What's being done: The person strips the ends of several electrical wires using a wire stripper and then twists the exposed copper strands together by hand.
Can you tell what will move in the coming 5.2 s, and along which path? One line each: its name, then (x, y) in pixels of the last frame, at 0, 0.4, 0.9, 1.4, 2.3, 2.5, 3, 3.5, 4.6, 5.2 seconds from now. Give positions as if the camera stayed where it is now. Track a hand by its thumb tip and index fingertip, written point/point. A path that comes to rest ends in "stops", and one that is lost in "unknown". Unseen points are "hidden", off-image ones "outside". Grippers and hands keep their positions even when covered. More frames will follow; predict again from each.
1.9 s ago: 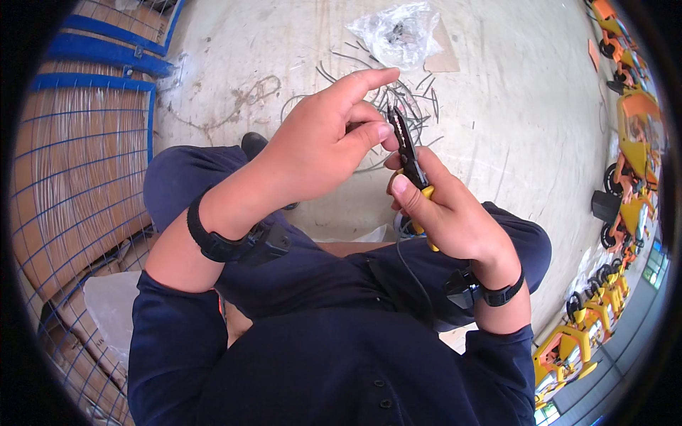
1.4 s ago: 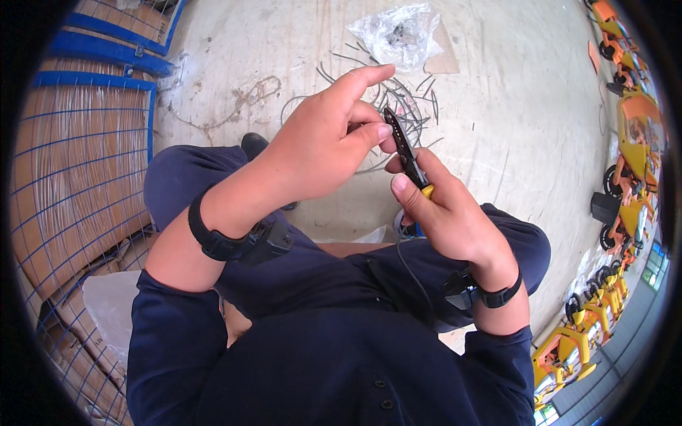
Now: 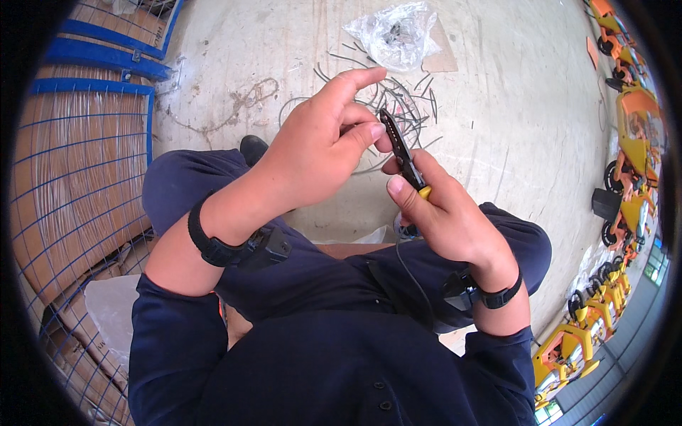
yellow-handled wire stripper: (408, 168) (413, 162) (413, 180) (461, 119) (410, 166) (412, 174) (412, 164) (508, 114) (399, 164) (405, 161)
thin electrical wire: (382, 122) (383, 125) (381, 137) (366, 114) (377, 120) (377, 128) (375, 123) (353, 124) (366, 125) (371, 127)
left hand: (374, 129)/(382, 81) (372, 139)/(368, 142) (376, 140)/(381, 153) (357, 122)/(362, 140) (366, 129)/(367, 133) (372, 137)/(371, 139) (369, 130)/(369, 135) (343, 123)/(348, 140) (359, 135)/(362, 141) (369, 136)/(367, 143)
right hand: (391, 182)/(392, 172) (403, 172)/(418, 151) (398, 204)/(391, 189) (439, 125)/(440, 128) (391, 182)/(399, 155) (394, 194)/(390, 181) (389, 177)/(394, 166) (491, 109)/(492, 113) (388, 177)/(371, 169) (389, 173)/(401, 152)

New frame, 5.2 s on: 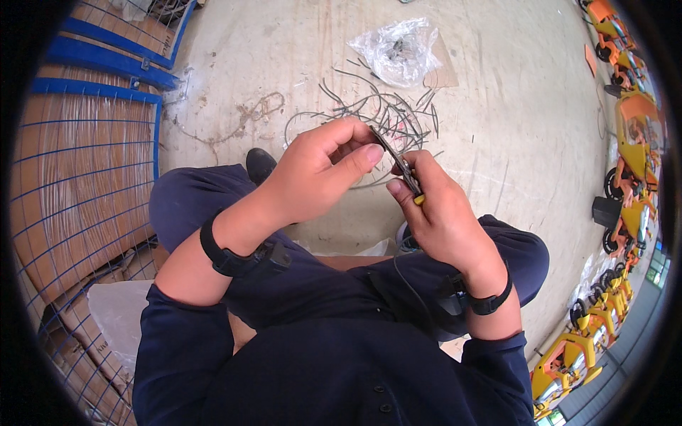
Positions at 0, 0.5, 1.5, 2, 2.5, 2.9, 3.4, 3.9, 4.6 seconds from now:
yellow-handled wire stripper: (407, 176) (500, 132) (395, 184) (393, 183) (401, 188) (405, 199) (433, 150) (459, 143) (558, 141)
thin electrical wire: (376, 144) (354, 136) (373, 140) (373, 142) (370, 150) (372, 160) (369, 142) (362, 135) (304, 132)
left hand: (374, 153)/(372, 159) (351, 140)/(357, 149) (366, 149)/(368, 162) (366, 152)/(367, 164) (365, 156)/(360, 166) (364, 171)/(369, 180) (366, 145)/(367, 160) (353, 138)/(356, 156) (296, 129)/(301, 145)
right hand: (392, 187)/(404, 167) (479, 131)/(470, 136) (384, 201)/(372, 182) (381, 200)/(372, 182) (381, 203)/(387, 186) (391, 220)/(380, 218) (412, 155)/(418, 155) (439, 143)/(452, 135) (543, 131)/(539, 141)

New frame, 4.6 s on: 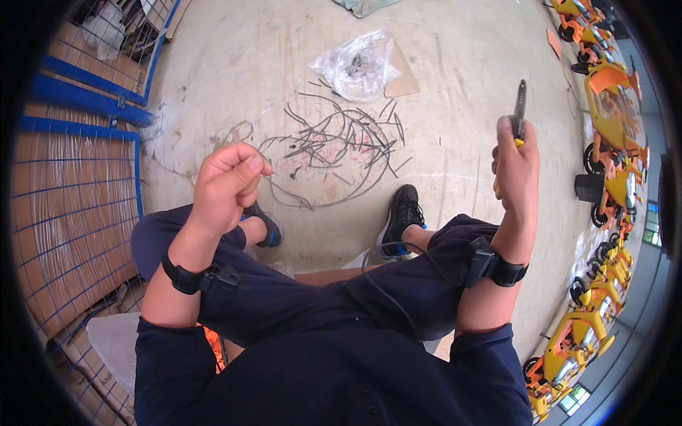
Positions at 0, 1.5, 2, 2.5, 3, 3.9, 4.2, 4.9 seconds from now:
yellow-handled wire stripper: (517, 128) (375, 170) (406, 166) (364, 193) (367, 186) stops
thin electrical wire: (263, 157) (320, 165) (318, 164) (323, 170) (323, 174) stops
left hand: (256, 155)/(262, 169) (318, 170)/(320, 180) (313, 168)/(321, 171) (314, 177)/(319, 183) (318, 184)/(317, 191) (319, 190)/(319, 195) (318, 186)/(316, 191) (314, 186)/(313, 192)
right hand: (499, 121)/(498, 131) (361, 176)/(366, 174) (404, 171)/(385, 172) (357, 203)/(345, 203) (361, 195)/(347, 199) stops

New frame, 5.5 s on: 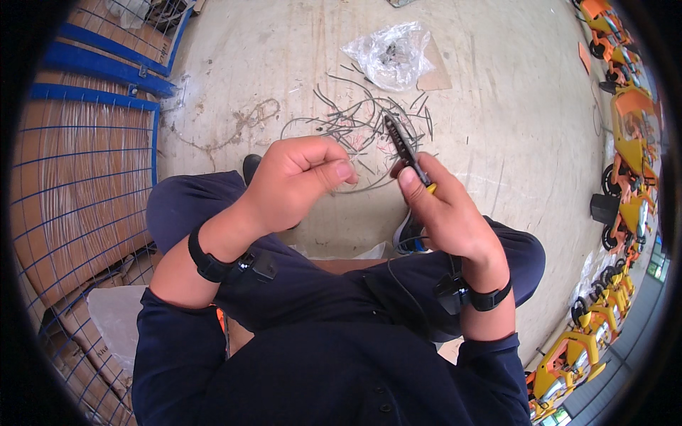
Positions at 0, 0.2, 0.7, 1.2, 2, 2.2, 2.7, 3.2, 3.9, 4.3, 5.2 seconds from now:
yellow-handled wire stripper: (411, 165) (419, 159) (441, 143) (461, 139) (471, 152) (436, 166) (386, 217) (430, 163) (484, 143) (510, 140) (390, 188)
thin electrical wire: (352, 159) (350, 158) (328, 154) (303, 161) (328, 146) (332, 137) (362, 159) (362, 165) (384, 180) (378, 175) (358, 147)
left hand: (349, 167)/(349, 177) (345, 162)/(347, 176) (318, 157)/(325, 174) (294, 161)/(301, 177) (315, 146)/(322, 164) (321, 137)/(333, 154) (348, 156)/(367, 177) (338, 145)/(368, 137) (371, 192)/(381, 192) (363, 188)/(379, 192) (346, 148)/(351, 146)
right hand: (399, 175)/(401, 176) (405, 166)/(409, 170) (427, 144)/(433, 150) (449, 135)/(450, 149) (496, 152)/(440, 148) (442, 167)/(409, 164) (401, 220)/(361, 230) (399, 187)/(393, 176) (448, 134)/(458, 128) (481, 123)/(488, 119) (382, 198)/(369, 200)

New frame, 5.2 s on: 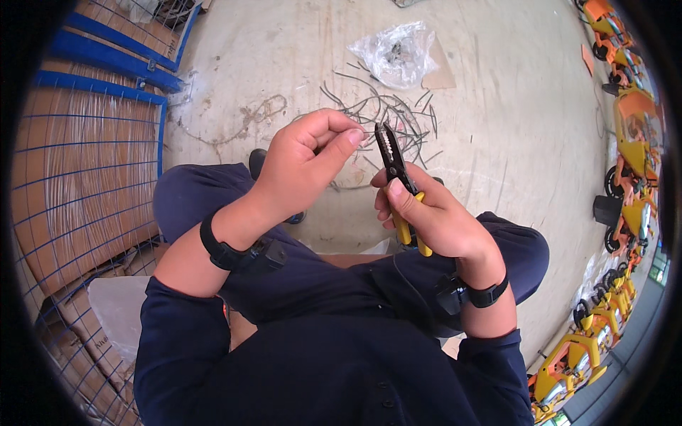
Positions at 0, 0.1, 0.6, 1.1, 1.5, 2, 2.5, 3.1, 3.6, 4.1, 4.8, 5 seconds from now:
yellow-handled wire stripper: (397, 176) (396, 176) (391, 179) (394, 175) (394, 178) (394, 191) (491, 125) (421, 165) (413, 169) (408, 169) (412, 166) (415, 157)
thin electrical wire: (367, 134) (370, 135) (368, 135) (368, 137) (367, 146) (362, 154) (335, 146) (396, 134) (388, 130) (384, 131) (371, 129) (366, 129)
left hand: (355, 134)/(360, 134) (359, 138)/(365, 136) (359, 139)/(362, 136) (360, 143)/(362, 145) (365, 152)/(368, 161) (355, 164)/(363, 181) (322, 155)/(328, 176) (389, 146)/(385, 109) (378, 138)/(381, 137) (373, 141)/(373, 137) (368, 134)/(370, 152) (361, 130)/(363, 151)
right hand: (390, 184)/(376, 188) (388, 184)/(376, 187) (379, 187)/(371, 185) (378, 183)/(378, 187) (377, 187)/(393, 174) (379, 205)/(376, 211) (474, 119)/(469, 135) (403, 172)/(415, 158) (397, 179)/(392, 177) (392, 179)/(390, 179) (393, 173)/(408, 163) (399, 162)/(411, 153)

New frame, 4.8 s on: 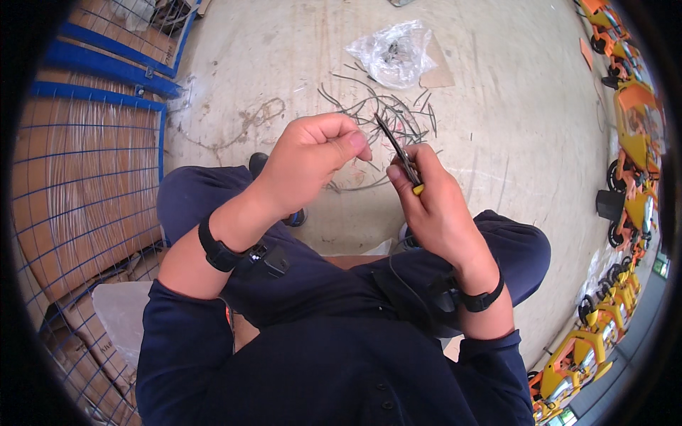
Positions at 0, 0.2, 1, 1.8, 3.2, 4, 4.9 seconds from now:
yellow-handled wire stripper: (408, 167) (411, 158) (392, 178) (391, 177) (467, 137) (479, 137) (454, 157)
thin electrical wire: (364, 131) (360, 131) (356, 144) (360, 146) (311, 140) (382, 179) (339, 122)
left hand: (362, 137)/(365, 154) (355, 133)/(358, 154) (346, 151)/(356, 152) (352, 156)/(355, 160) (306, 142)/(317, 157) (369, 184)/(376, 189) (330, 125)/(346, 135)
right hand: (389, 175)/(404, 164) (395, 163)/(407, 154) (381, 187)/(375, 189) (375, 190)/(375, 190) (466, 126)/(445, 131) (448, 127)/(454, 117) (447, 152)/(431, 151)

